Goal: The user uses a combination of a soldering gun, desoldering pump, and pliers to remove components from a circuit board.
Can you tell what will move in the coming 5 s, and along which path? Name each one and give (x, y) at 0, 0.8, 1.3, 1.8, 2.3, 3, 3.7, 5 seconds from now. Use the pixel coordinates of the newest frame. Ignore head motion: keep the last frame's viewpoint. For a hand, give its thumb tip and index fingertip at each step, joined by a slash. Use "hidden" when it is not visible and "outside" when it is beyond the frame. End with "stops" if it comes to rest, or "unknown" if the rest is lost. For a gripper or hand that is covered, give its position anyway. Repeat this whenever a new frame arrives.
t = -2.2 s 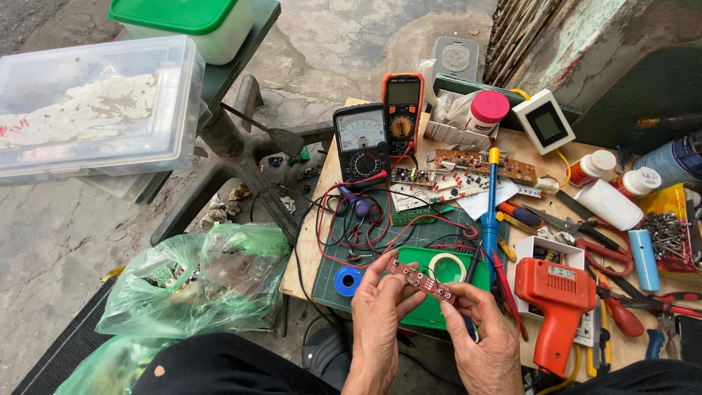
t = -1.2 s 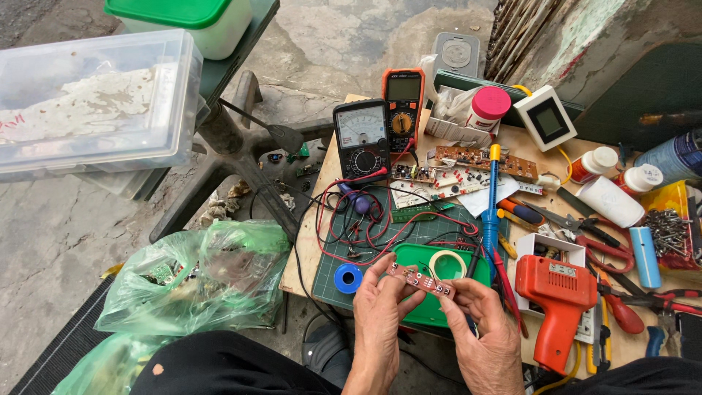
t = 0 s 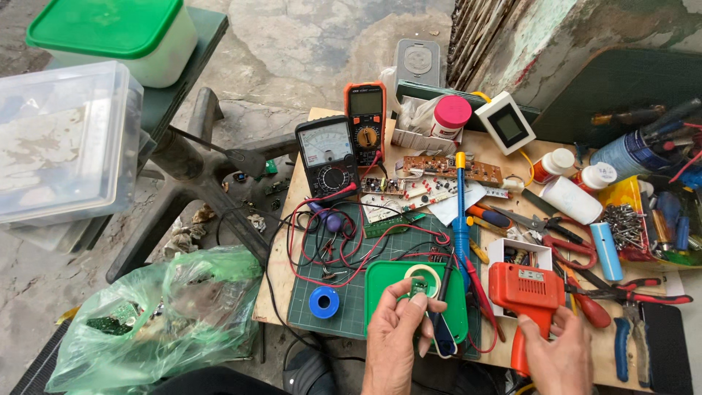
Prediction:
small narrow green and brown circuit board: (419, 292) (420, 315) (405, 313) (407, 312) (403, 309) (428, 298) stops
orange soldering gun: (528, 298) (627, 302) (568, 340) (543, 327) (529, 339) (522, 348) (524, 342) (521, 342)
left hand: (419, 296)/(417, 284) (417, 293)/(420, 284) (396, 286)/(413, 283) (399, 286)/(409, 281) (394, 283)/(409, 287) (406, 292)/(403, 277) stops
right hand: (524, 317)/(561, 312) (567, 328)/(605, 283) (505, 335)/(485, 329) (432, 311)/(419, 329) (540, 236)/(457, 304) (462, 363)/(489, 322) (468, 352)/(469, 367) (466, 350)/(462, 344)

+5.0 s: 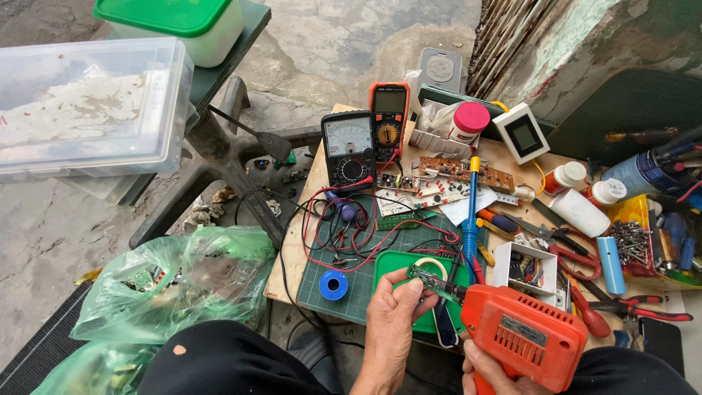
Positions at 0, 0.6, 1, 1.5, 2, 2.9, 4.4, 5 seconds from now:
orange soldering gun: (522, 336) (522, 338) (528, 341) (527, 342) (527, 342) (528, 340) (542, 343) (563, 312)
left hand: (416, 280)/(412, 272) (417, 280)/(414, 271) (416, 280)/(414, 273) (416, 281)/(414, 273) (416, 281)/(415, 273) (419, 282)/(417, 274) (419, 279)/(413, 272) (429, 295)/(420, 275)
right hand: (467, 342)/(464, 337) (466, 343)/(464, 338) (471, 344)/(467, 336) (469, 345)/(465, 359) (470, 347)/(464, 344) (472, 347)/(465, 343) (485, 345)/(478, 336) (497, 306)/(492, 300)

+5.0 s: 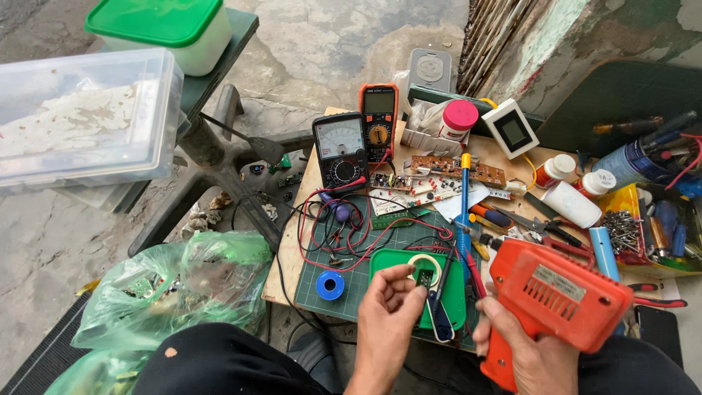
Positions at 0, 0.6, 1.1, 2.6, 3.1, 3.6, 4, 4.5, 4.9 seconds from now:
small narrow green and brown circuit board: (424, 281) (432, 294) (446, 303) (468, 313) (431, 315) (434, 315) (440, 320) (450, 325) (457, 330)
orange soldering gun: (552, 301) (513, 293) (520, 291) (538, 310) (610, 359) (589, 344) (589, 338) (606, 350) (547, 309)
left hand: (422, 290)/(413, 271) (427, 305)/(430, 299) (441, 310)/(445, 291) (462, 320)/(470, 301) (442, 311)/(435, 301) (447, 314)/(436, 303) (455, 320)/(445, 307) (464, 328)/(460, 313) (469, 341)/(471, 329)
right hand: (488, 298)/(484, 292) (454, 299)/(459, 284) (465, 297)/(469, 285) (487, 312)/(484, 300) (560, 354)/(559, 355) (550, 346)/(541, 374) (546, 337)/(538, 363) (554, 342)/(556, 346) (496, 322)/(498, 324)

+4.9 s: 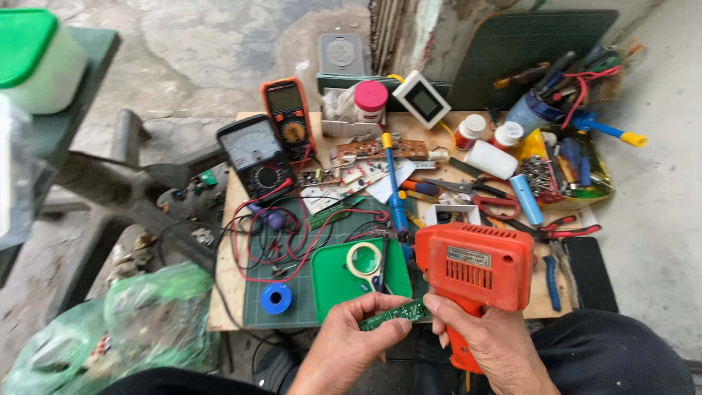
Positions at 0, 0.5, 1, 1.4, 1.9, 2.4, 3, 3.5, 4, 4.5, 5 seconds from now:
small narrow green and brown circuit board: (396, 315) (363, 298) (333, 286) (323, 267) (319, 274) (323, 272) (324, 274) (325, 273) stops
orange soldering gun: (472, 273) (451, 259) (416, 257) (456, 285) (456, 304) (440, 308) stops
left hand: (407, 323)/(410, 310) (349, 297)/(340, 256) (344, 299)/(350, 293) (329, 280)/(332, 283) (331, 278)/(332, 286) (331, 278)/(335, 285) stops
right hand: (430, 297)/(433, 298) (398, 287)/(406, 264) (364, 281)/(372, 266) (411, 299)/(407, 309) (416, 324)/(412, 334) (403, 326)/(401, 342) (403, 324)/(404, 343) (403, 323)/(403, 341) (403, 326)/(403, 337) (408, 327)/(404, 328) (403, 324)/(406, 352)

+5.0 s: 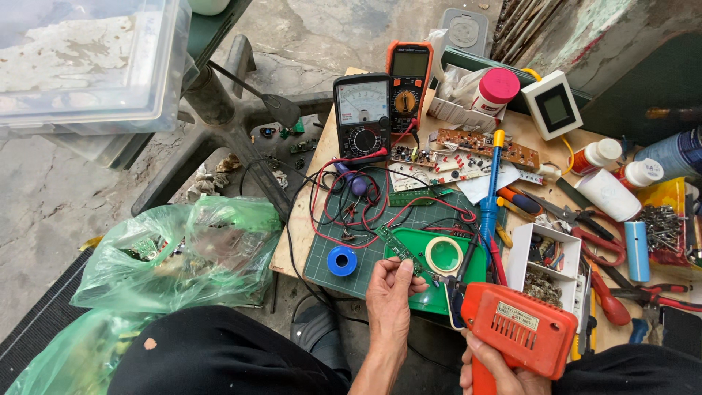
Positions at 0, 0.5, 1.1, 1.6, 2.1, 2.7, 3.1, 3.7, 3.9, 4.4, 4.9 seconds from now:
small narrow green and brown circuit board: (400, 251) (402, 251) (402, 251) (406, 250) (406, 252) (413, 259) (419, 264) (447, 273) (453, 276) (452, 282) (457, 285)
orange soldering gun: (517, 330) (517, 330) (518, 330) (529, 333) (547, 339) (554, 338) (597, 361) (632, 380) (627, 372) (612, 361) (635, 366)
left hand: (406, 262)/(405, 264) (407, 262)/(406, 265) (408, 261)/(407, 265) (412, 262)/(411, 265) (412, 266)/(411, 271) (412, 272)/(409, 266) (421, 276)/(408, 254) (449, 286)/(436, 259) (453, 284)/(446, 263) (448, 279)/(440, 272) (467, 294)/(448, 269)
right hand: (468, 331)/(463, 359) (471, 334)/(462, 333) (472, 332)/(462, 333) (477, 334)/(470, 335) (496, 337)/(485, 337) (501, 334)/(489, 330) (539, 345)/(524, 341) (578, 356)/(561, 369) (572, 350)/(556, 364) (563, 343)/(547, 358) (577, 339)/(555, 345)

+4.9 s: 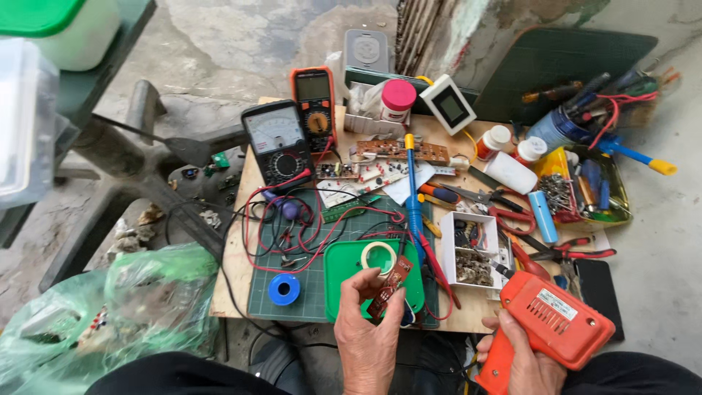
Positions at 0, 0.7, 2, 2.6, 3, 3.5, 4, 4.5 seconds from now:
small narrow green and brown circuit board: (389, 287) (383, 291) (382, 298) (377, 299) (348, 293) (345, 298) (355, 296) (357, 293)
orange soldering gun: (552, 321) (532, 318) (508, 325) (477, 322) (456, 317) (442, 309) stops
left hand: (400, 295)/(379, 274) (394, 299)/(370, 266) (377, 288)/(377, 264) (370, 286)/(373, 271) (348, 290)/(342, 273) (343, 290)/(340, 277) (352, 289)/(349, 279) (353, 289)/(351, 279)
right hand: (504, 310)/(490, 320) (487, 313)/(481, 310) (459, 332)/(452, 322) (432, 331)/(424, 341) (416, 328)/(408, 344) (404, 323)/(398, 342) (404, 326)/(398, 335) (402, 324)/(399, 347)

